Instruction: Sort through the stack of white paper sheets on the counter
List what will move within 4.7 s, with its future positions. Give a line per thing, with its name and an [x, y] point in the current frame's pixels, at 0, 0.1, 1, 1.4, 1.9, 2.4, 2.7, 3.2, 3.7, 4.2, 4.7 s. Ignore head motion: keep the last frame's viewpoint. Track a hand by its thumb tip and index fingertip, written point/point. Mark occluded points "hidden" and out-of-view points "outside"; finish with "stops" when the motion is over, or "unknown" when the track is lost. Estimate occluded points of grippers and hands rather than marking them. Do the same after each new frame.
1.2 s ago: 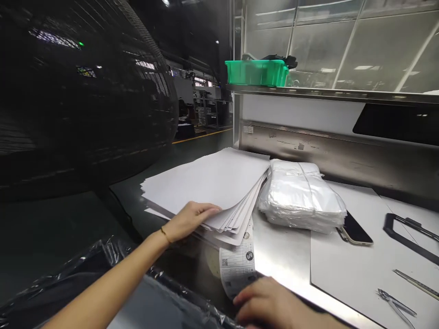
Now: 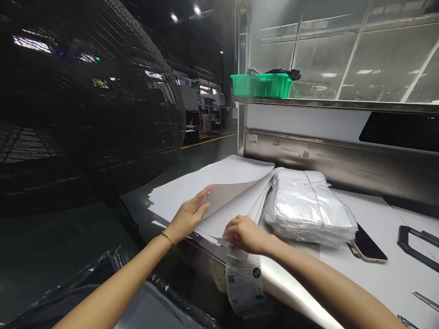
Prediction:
left hand: [208, 202]/[212, 186] [214, 209]/[222, 206] [216, 206]/[219, 197] [209, 188]/[216, 175] [211, 195]/[222, 188] [208, 199]/[224, 199] [215, 207]/[219, 201] [209, 201]/[213, 201] [207, 197]/[212, 194] [207, 196]/[216, 196] [221, 234]/[229, 226]
right hand: [223, 238]/[226, 234] [224, 219]/[227, 219] [224, 201]/[226, 199] [210, 247]/[216, 233] [220, 205]/[222, 200] [222, 225]/[229, 228] [224, 198]/[226, 204] [231, 237]/[234, 230] [226, 216]/[223, 207] [228, 227]/[233, 227] [239, 227]/[241, 220]

